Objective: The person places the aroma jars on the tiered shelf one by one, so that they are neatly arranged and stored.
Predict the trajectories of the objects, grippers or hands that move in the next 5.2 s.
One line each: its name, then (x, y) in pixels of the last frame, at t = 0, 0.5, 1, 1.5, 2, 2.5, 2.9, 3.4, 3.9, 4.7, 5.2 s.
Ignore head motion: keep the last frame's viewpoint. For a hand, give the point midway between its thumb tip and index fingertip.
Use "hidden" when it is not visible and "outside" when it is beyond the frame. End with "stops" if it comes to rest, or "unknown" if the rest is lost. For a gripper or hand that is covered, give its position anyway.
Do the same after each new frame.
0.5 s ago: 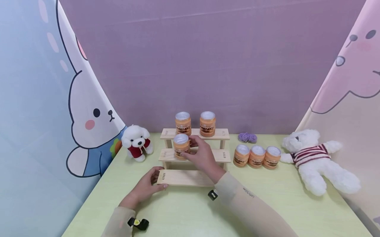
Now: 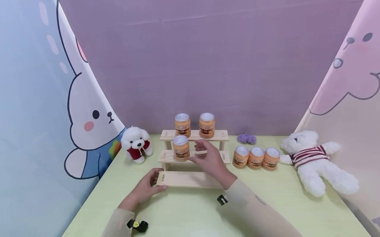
right hand: (191, 150) (224, 155) (251, 154) (269, 152) (274, 153) (273, 154) (272, 156) (273, 157) (274, 158) (271, 159) (271, 161)

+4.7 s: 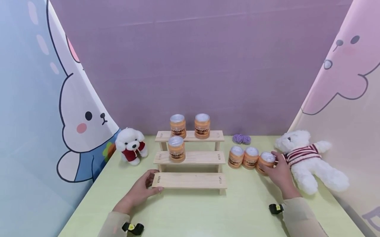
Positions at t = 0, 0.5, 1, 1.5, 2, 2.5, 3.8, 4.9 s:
orange aroma jar: (265, 163) (266, 163) (268, 161) (272, 156) (270, 152) (258, 144) (226, 144) (209, 148)
right hand: (265, 159) (265, 160) (268, 157) (273, 152) (271, 147) (258, 141) (225, 141) (207, 143)

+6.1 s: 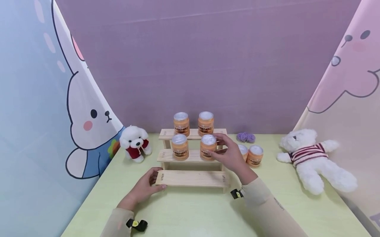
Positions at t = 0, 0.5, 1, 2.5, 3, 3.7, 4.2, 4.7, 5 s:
right hand: (209, 144) (208, 144) (208, 144) (247, 152) (260, 152) (258, 154) stops

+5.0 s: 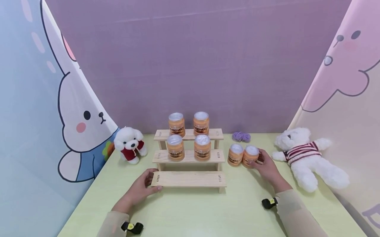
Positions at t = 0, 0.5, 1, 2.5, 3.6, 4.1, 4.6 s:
orange aroma jar: (251, 157) (251, 159) (251, 159) (256, 153) (255, 151) (245, 153) (231, 159)
right hand: (251, 155) (253, 157) (253, 157) (258, 152) (256, 149) (245, 151) (231, 156)

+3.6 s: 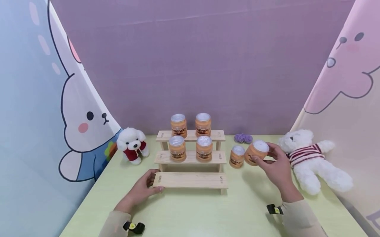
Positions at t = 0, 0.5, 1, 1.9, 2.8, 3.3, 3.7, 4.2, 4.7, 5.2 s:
orange aroma jar: (256, 153) (246, 154) (232, 160) (208, 171) (197, 174) (192, 174) (188, 173) (178, 173) stops
right hand: (258, 150) (247, 152) (233, 157) (206, 170) (196, 173) (191, 172) (188, 173) (179, 173) stops

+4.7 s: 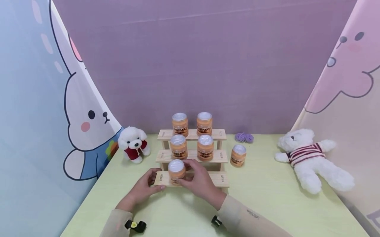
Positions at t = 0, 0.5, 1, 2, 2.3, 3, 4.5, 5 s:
right hand: (178, 172) (178, 172) (185, 167) (231, 132) (236, 130) (238, 136) (237, 153) (241, 151)

